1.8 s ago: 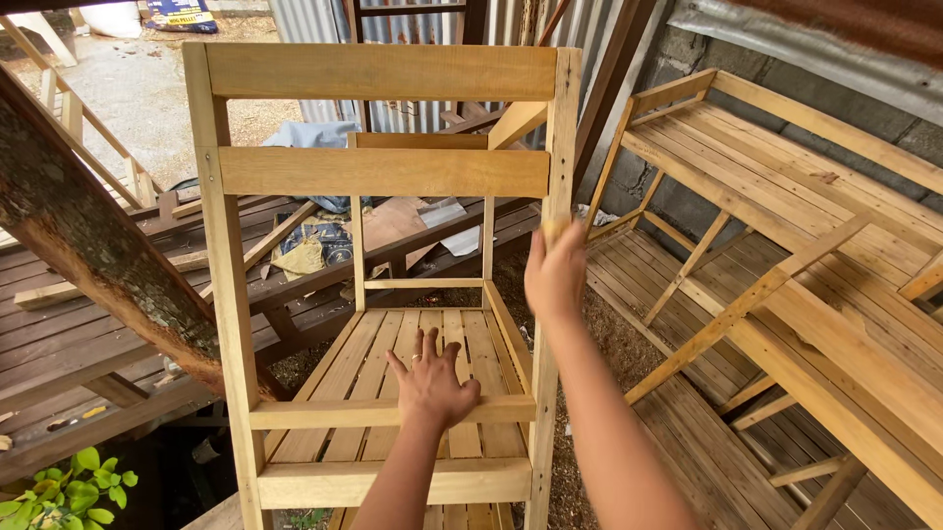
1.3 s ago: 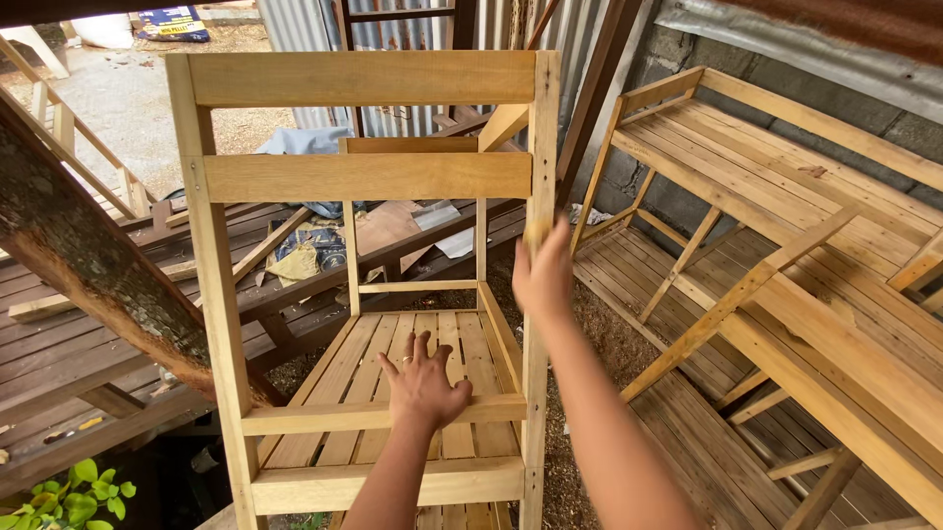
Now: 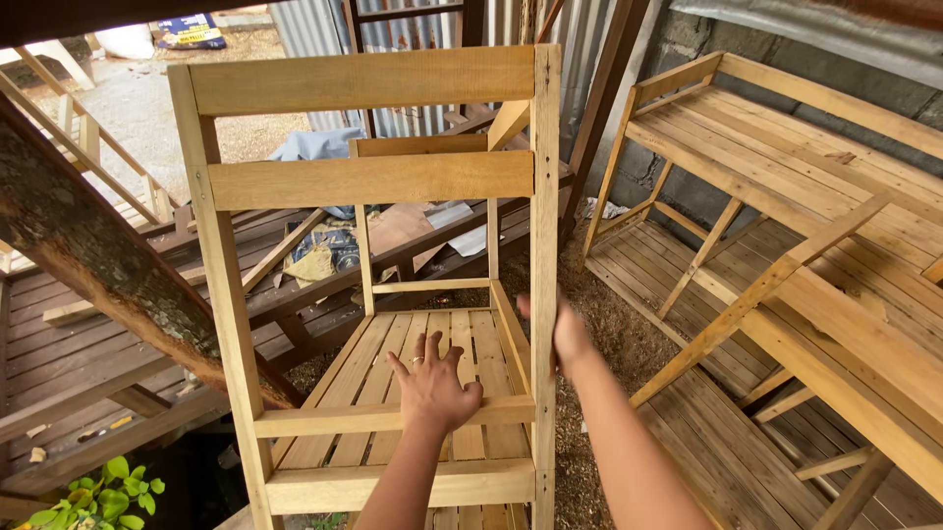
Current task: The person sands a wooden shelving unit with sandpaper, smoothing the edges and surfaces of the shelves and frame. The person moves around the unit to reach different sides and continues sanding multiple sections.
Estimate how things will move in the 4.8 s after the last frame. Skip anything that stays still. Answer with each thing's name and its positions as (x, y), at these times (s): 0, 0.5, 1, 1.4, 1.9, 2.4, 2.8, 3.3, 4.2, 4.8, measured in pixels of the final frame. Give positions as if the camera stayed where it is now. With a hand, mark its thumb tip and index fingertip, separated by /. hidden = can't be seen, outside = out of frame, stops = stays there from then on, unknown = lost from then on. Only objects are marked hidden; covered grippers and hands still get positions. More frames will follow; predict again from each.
folded sheet of sandpaper: (558, 312) (557, 288) (547, 264) (551, 228) (555, 83) (557, 66) (556, 122) (554, 185) (551, 103) (550, 193)
left hand: (469, 387)/(452, 352) (469, 393)/(451, 356) (474, 387)/(452, 341) (486, 215)/(480, 152) (489, 138)/(462, 48) (491, 152)/(461, 55) (486, 149)/(460, 51) (488, 150)/(461, 53) stops
right hand: (555, 283)/(524, 288) (541, 255)/(517, 267) (548, 263)/(552, 248) (553, 224)/(556, 206) (554, 94)/(571, 71) (556, 69)/(583, 46) (568, 103)/(559, 96) (569, 114)/(544, 122) (542, 121)/(584, 69) (545, 199)/(570, 154)

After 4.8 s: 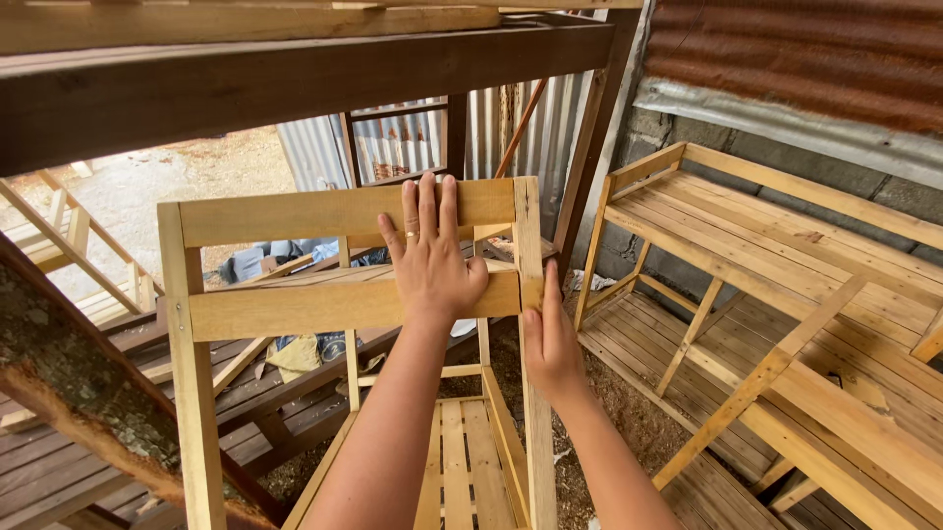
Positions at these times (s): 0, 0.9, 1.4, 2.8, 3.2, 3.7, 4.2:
folded sheet of sandpaper: (533, 293) (548, 435) (528, 168) (532, 267) (524, 414) (510, 438) (546, 430)
left hand: (469, 259)/(442, 178) (469, 245)/(448, 168) (470, 248)/(446, 173) (464, 252)/(441, 175) (476, 316)/(447, 263) (470, 465)/(443, 423) (485, 461)/(459, 412)
right hand: (529, 300)/(550, 255) (544, 453)/(567, 409) (525, 177)/(546, 144) (529, 280)/(546, 248) (523, 405)/(518, 420) (486, 407)/(502, 410) (537, 418)/(526, 416)

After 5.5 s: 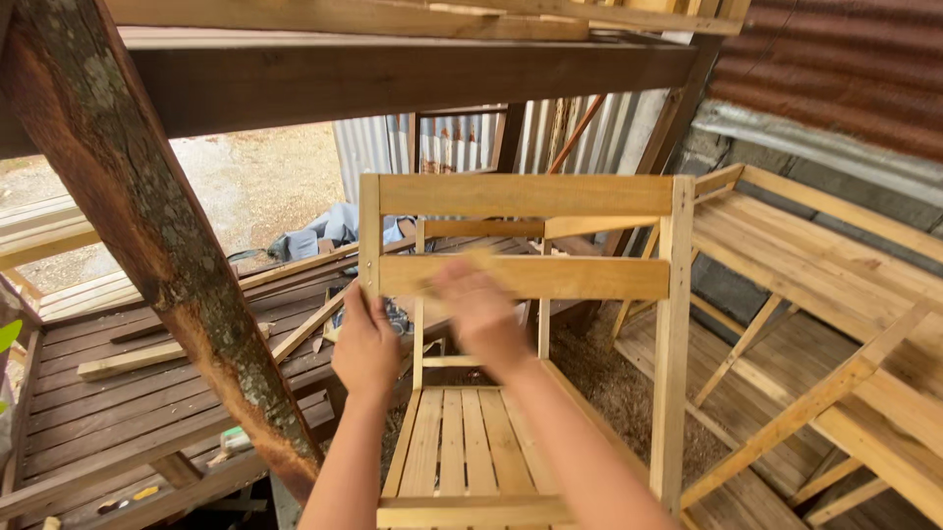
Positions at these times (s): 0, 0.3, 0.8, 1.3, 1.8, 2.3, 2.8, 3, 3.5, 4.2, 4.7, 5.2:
folded sheet of sandpaper: (460, 274) (570, 266) (629, 279) (560, 285) (376, 284) (567, 272) (564, 288) (555, 273) (561, 274) (628, 280) (471, 264) (455, 191)
right hand: (459, 299)/(444, 278) (544, 280)/(539, 247) (614, 282)/(617, 260) (556, 290)/(533, 274) (391, 306)/(374, 283) (552, 296)/(549, 271) (542, 301)/(534, 274) (540, 298)/(538, 271) (542, 298)/(538, 273) (613, 302)/(614, 274) (458, 278)/(444, 264) (440, 216)/(416, 183)

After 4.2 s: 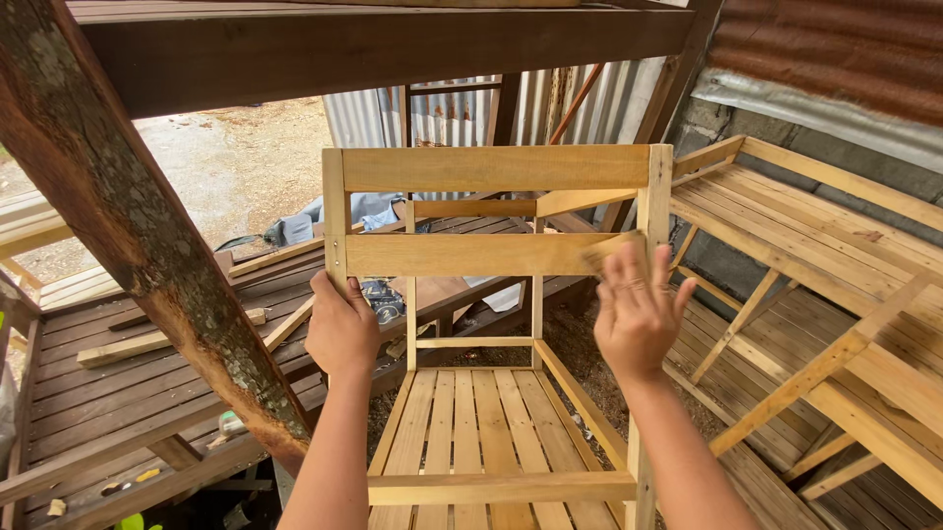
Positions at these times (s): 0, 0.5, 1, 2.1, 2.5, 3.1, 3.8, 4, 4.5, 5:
folded sheet of sandpaper: (616, 256) (451, 242) (435, 166) (358, 183) (629, 172) (624, 155) (471, 155) (641, 151) (362, 190) (676, 220)
right hand: (600, 279)/(601, 250) (438, 257)/(423, 243) (420, 193)/(393, 158) (375, 206)/(346, 192) (601, 191)/(612, 158) (598, 179)/(593, 149) (480, 182)/(466, 160) (637, 173)/(642, 150) (361, 211)/(344, 192) (650, 237)/(653, 219)

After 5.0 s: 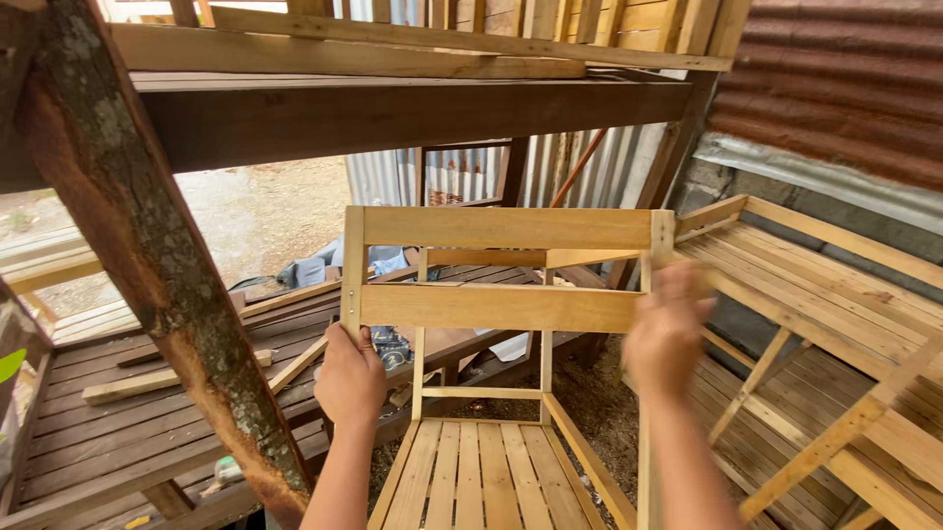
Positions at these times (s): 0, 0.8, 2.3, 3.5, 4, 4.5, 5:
folded sheet of sandpaper: (681, 281) (614, 298) (405, 290) (432, 315) (502, 366) (576, 420) (654, 478)
left hand: (365, 330)/(345, 337) (373, 336)/(350, 338) (371, 335)/(347, 334) (366, 338)/(342, 336) (361, 346)/(331, 336) (578, 515)/(557, 478) (560, 506)/(540, 487)
right hand: (656, 297)/(658, 279) (614, 323)/(613, 301) (408, 294)/(407, 282) (449, 350)/(428, 326) (696, 365)/(696, 401) (664, 337)/(655, 325) (647, 488)/(637, 460)

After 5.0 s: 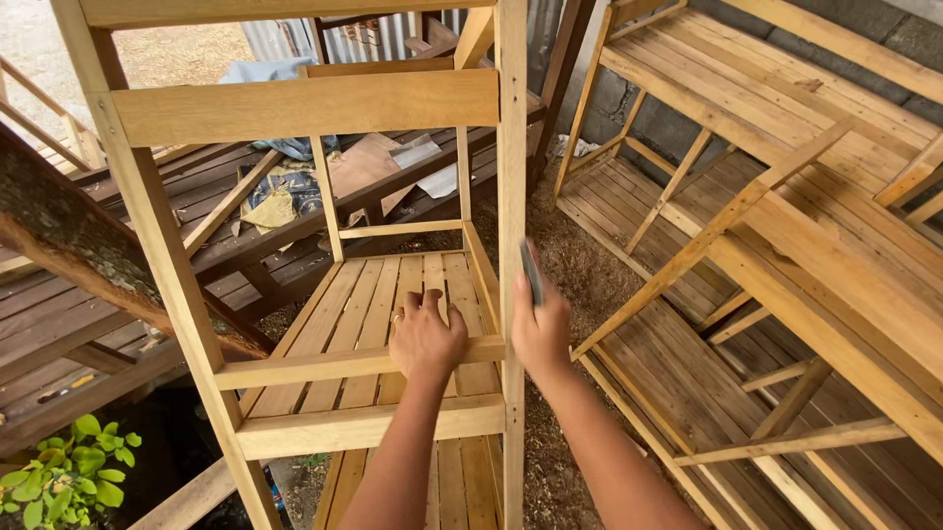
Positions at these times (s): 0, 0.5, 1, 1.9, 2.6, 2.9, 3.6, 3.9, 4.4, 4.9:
folded sheet of sandpaper: (530, 272) (450, 248) (484, 231) (481, 231) (495, 245) (499, 183) (512, 282) (513, 157) (475, 152) (486, 151)
left hand: (451, 310)/(436, 296) (441, 217)/(447, 228) (493, 228)/(479, 201) (492, 243)/(483, 221) (506, 261)/(491, 222) (510, 196)/(507, 173) (522, 279)/(512, 240) (519, 173)/(505, 139) (484, 175)/(464, 139) (487, 184)/(474, 142)
right hand: (520, 281)/(519, 259) (499, 234)/(494, 243) (506, 275)/(488, 295) (523, 284)/(505, 299) (522, 291)/(511, 309) (534, 290)/(520, 305) (546, 298)/(524, 302) (543, 299)/(527, 320) (496, 289)/(478, 307) (518, 333)/(514, 351)

